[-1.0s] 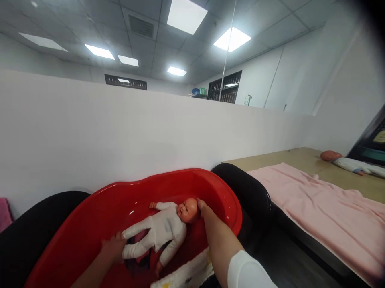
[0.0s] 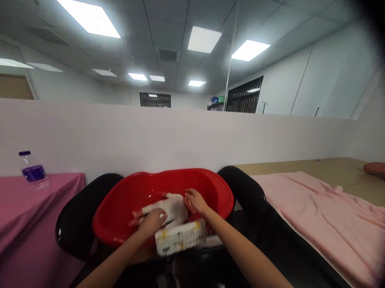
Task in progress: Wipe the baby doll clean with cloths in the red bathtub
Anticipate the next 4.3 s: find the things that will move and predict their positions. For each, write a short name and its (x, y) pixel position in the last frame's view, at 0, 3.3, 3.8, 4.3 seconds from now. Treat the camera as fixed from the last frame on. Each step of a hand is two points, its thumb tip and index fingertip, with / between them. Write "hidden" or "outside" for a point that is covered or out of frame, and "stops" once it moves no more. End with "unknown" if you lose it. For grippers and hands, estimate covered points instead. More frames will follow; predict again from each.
right hand: (186, 194)/(185, 193) (243, 254)/(240, 247) (248, 255)/(245, 247) (241, 252)/(239, 247)

